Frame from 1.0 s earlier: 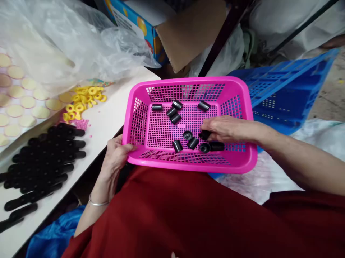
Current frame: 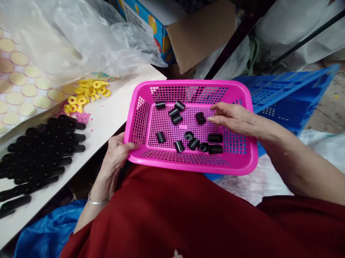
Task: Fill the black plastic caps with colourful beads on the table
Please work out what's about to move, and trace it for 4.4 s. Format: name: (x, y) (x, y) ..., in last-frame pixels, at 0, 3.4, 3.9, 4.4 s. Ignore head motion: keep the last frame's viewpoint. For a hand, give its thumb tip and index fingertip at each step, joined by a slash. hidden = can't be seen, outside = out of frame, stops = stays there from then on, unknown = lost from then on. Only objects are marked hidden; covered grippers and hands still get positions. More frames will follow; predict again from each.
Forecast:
left hand: (142, 145)/(141, 136) (183, 130)/(182, 125) outside outside

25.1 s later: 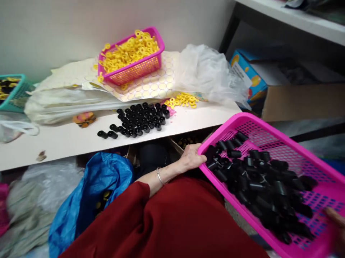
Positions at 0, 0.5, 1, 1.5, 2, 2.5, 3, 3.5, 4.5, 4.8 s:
pink plastic basket: (272, 185) (213, 143) (213, 145) (222, 140) stops
black plastic cap: hidden hidden hidden hidden (205, 157) (200, 155) (203, 155) (165, 131) (173, 118) (173, 118)
left hand: (201, 157)/(201, 154) (167, 142)/(169, 135) (166, 155)/(170, 144) (195, 160)/(195, 159) (206, 162)/(206, 156) (212, 164)/(210, 158) (213, 163)/(211, 153) (171, 132)/(165, 127) (193, 140)/(195, 144) (189, 150)/(192, 150)

